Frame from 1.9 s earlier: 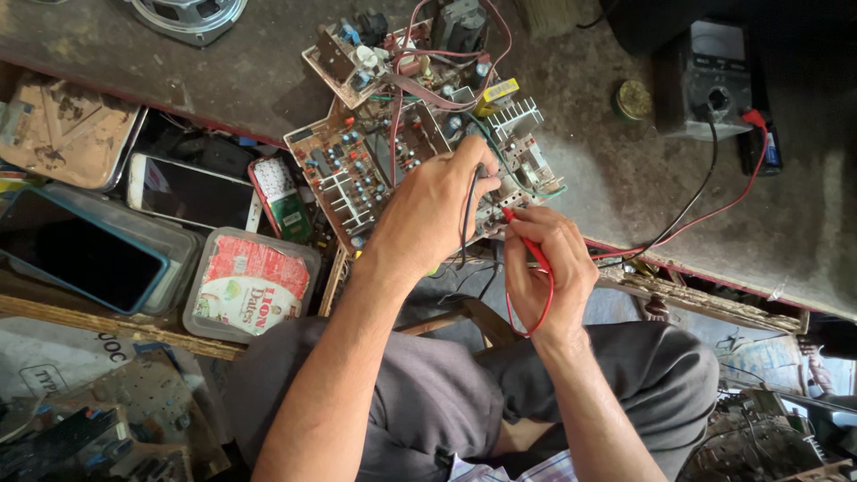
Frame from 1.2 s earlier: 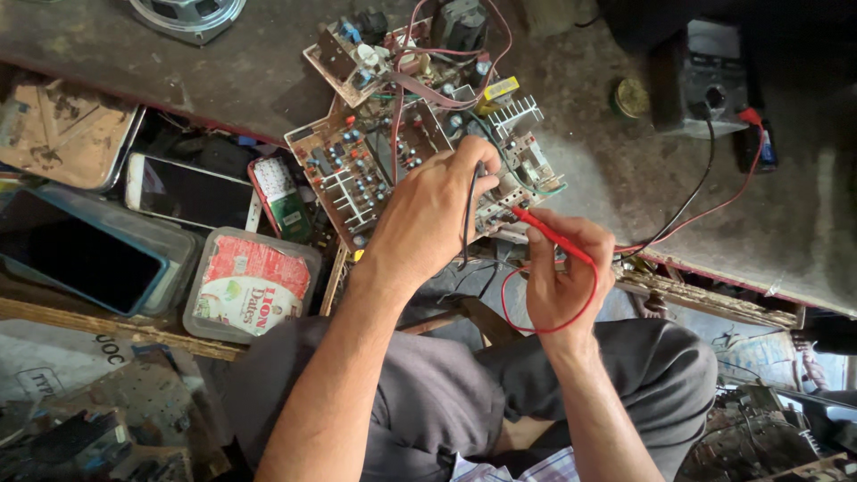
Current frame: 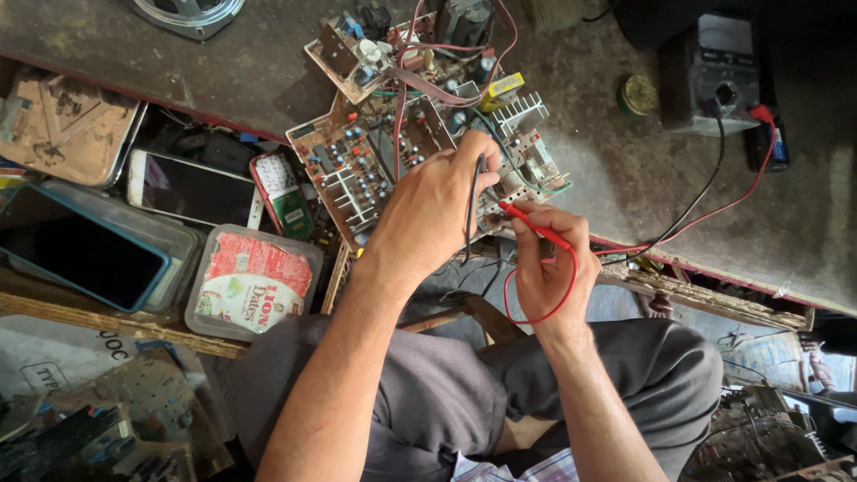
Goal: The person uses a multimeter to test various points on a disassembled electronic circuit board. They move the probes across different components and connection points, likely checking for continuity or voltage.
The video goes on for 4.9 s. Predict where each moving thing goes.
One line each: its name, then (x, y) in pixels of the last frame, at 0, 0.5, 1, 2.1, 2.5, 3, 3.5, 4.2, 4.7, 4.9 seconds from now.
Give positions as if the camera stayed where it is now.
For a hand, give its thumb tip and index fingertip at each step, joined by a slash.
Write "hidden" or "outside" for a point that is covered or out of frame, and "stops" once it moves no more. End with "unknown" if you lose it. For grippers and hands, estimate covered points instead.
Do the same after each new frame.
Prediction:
red multimeter probe: (534, 225) (533, 226) (531, 226) (537, 219) (538, 221) (542, 226) (530, 237) (515, 237) stops
right hand: (518, 219)/(539, 219) (516, 221)/(535, 218) (514, 221)/(534, 219) (521, 215)/(540, 213) (521, 215)/(542, 215) (526, 218)/(547, 219) (514, 229)/(530, 232) (506, 233)/(507, 229) stops

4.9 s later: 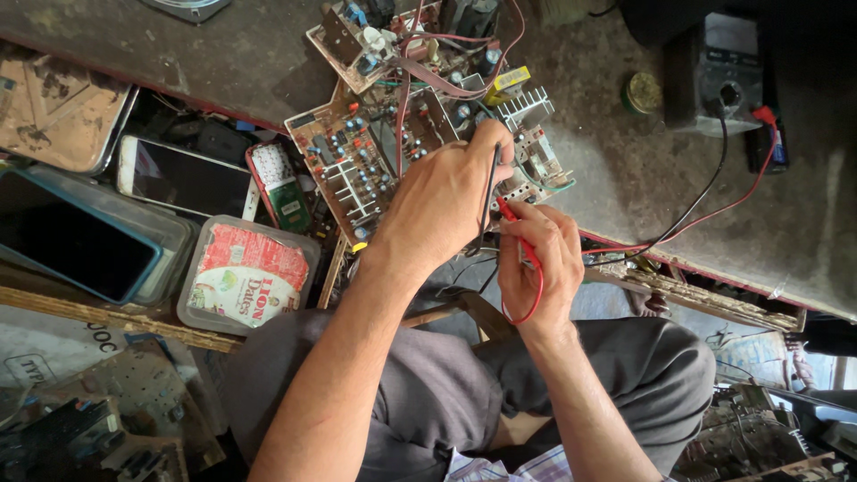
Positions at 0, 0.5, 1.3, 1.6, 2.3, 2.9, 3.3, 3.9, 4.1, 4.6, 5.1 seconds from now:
red multimeter probe: (518, 232) (527, 234) (587, 241) (672, 182) (638, 185) (650, 192) (641, 184) (628, 183) (628, 183) (636, 182) (646, 244)
black multimeter probe: (497, 155) (497, 156) (489, 152) (494, 147) (557, 156) (552, 151) (561, 147) (564, 153) (565, 150) (553, 147) (506, 132)
left hand: (506, 167)/(495, 151) (500, 166)/(495, 151) (508, 164)/(498, 150) (518, 152)/(511, 139) (578, 166)/(576, 149) (552, 148)/(553, 135) (542, 157)/(544, 141) (551, 157)/(556, 147) (554, 157)/(557, 143) (554, 157)/(557, 138) (524, 147)/(516, 131)
right hand: (506, 227)/(510, 222) (511, 226)/(522, 227) (573, 234)/(586, 228) (679, 177)/(675, 176) (635, 181)/(628, 177) (653, 189)/(651, 182) (644, 180)/(636, 179) (625, 179)/(617, 176) (624, 180)/(615, 178) (640, 180)/(632, 177) (650, 242)/(642, 242)

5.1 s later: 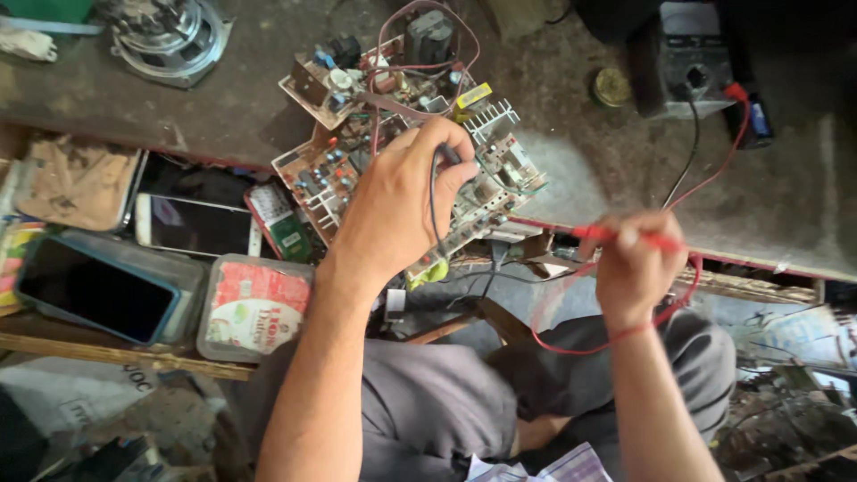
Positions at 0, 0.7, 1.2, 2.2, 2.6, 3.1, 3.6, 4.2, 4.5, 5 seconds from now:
red multimeter probe: (627, 237) (522, 274) (508, 264) (505, 259) (505, 258) (508, 229) (504, 258) (492, 269) stops
black multimeter probe: (449, 155) (456, 175) (454, 174) (451, 174) (450, 174) (449, 174) (445, 175) (448, 169) (444, 165) (435, 161)
left hand: (468, 167)/(457, 153) (469, 187)/(460, 168) (463, 187)/(457, 168) (445, 187)/(451, 173) (446, 189)/(452, 173) (441, 192)/(449, 172) (454, 190)/(448, 169) (446, 195)/(450, 163) (452, 180)/(444, 155) (449, 176)/(435, 153)
right hand: (630, 235)/(624, 235) (507, 271)/(512, 258) (494, 261)/(499, 245) (493, 258)/(498, 242) (493, 257)/(496, 241) (489, 227)/(494, 223) (489, 251)/(497, 244) (477, 258)/(486, 252) (476, 260)/(485, 255) (483, 259)/(492, 255)

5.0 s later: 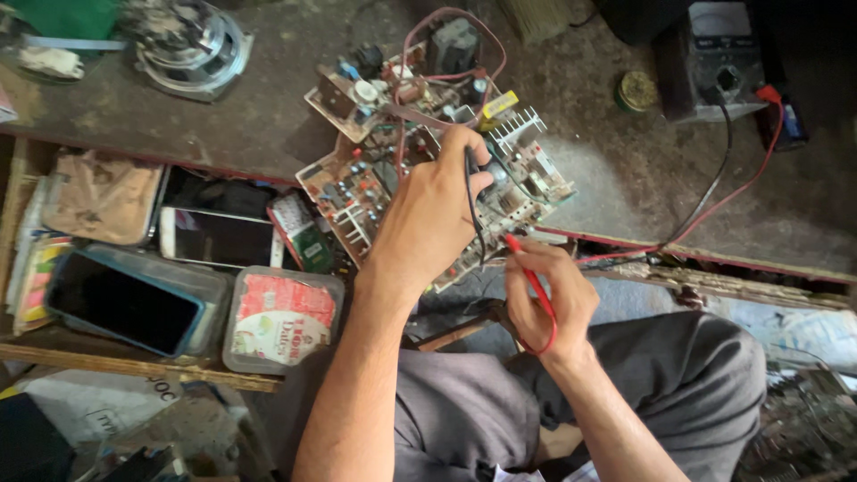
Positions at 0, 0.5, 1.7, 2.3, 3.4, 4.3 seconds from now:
red multimeter probe: (528, 272) (552, 255) (516, 238) (513, 238) (504, 216) (520, 217)
black multimeter probe: (471, 161) (409, 135) (440, 181) (442, 184) (443, 185) (448, 172)
left hand: (484, 176)/(472, 153) (430, 140)/(413, 126) (448, 179)/(451, 178) (447, 181)/(453, 178) (439, 185)/(455, 181) (450, 175)/(462, 169)
right hand: (514, 261)/(523, 257) (537, 248)/(549, 238) (510, 243)/(516, 231) (508, 242)/(512, 233) (497, 225)/(499, 209) (517, 219)/(524, 206)

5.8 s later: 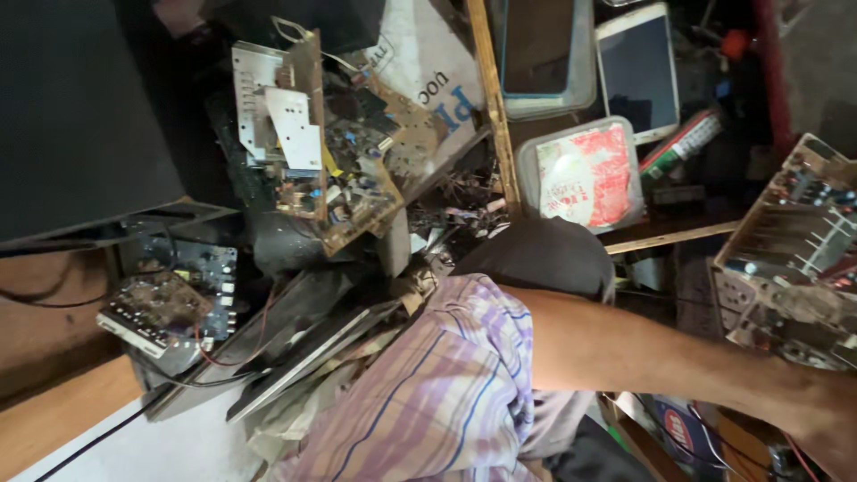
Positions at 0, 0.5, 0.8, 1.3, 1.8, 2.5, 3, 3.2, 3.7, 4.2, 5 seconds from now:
left hand: (839, 468)/outside (815, 442)/outside (802, 438)/(846, 448) (787, 434)/(830, 443) (792, 442)/(831, 451) outside outside outside outside outside outside
right hand: (714, 348)/(736, 343) (573, 298)/(587, 287) (549, 299)/(561, 285) (513, 304)/(523, 287) (507, 312)/(519, 292) outside outside outside outside outside outside

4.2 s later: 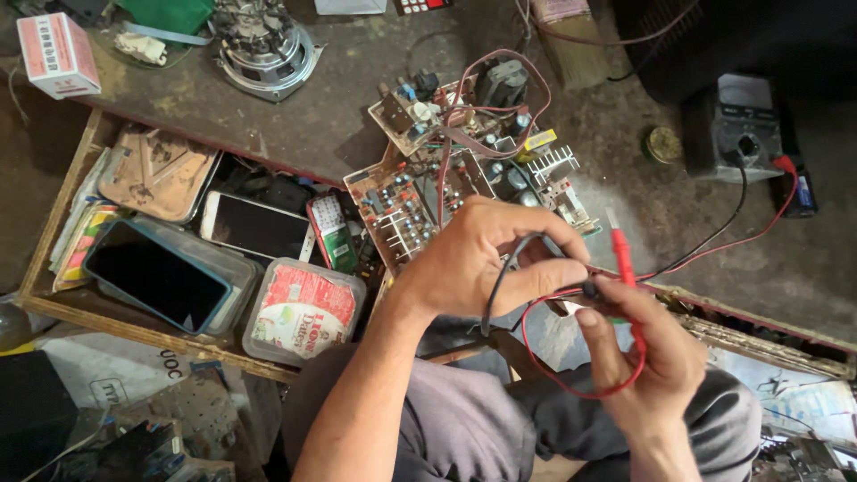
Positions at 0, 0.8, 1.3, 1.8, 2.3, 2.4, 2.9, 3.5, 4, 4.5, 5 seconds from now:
red multimeter probe: (628, 281) (607, 316) (610, 325) (614, 325) (607, 317) (595, 306) (527, 246) (532, 243) (523, 241) stops
black multimeter probe: (562, 257) (495, 185) (468, 188) (469, 199) (465, 197) (462, 195) (460, 195) (459, 195) (459, 197) stops
left hand: (574, 276)/(578, 263) (513, 202)/(504, 188) (478, 206)/(473, 191) (474, 209)/(475, 200) (471, 210)/(473, 199) (471, 209)/(470, 200) (451, 211)/(464, 200) (454, 212)/(462, 204) (450, 217)/(465, 202) (452, 217)/(465, 206) (460, 214)/(469, 210)
right hand: (590, 312)/(610, 281) (600, 318)/(613, 295) (595, 326)/(602, 308) (602, 326)/(606, 309) (595, 316)/(598, 301) (581, 301)/(587, 289) (516, 248)/(532, 237) (523, 242)/(535, 236) (513, 242)/(521, 234) stops

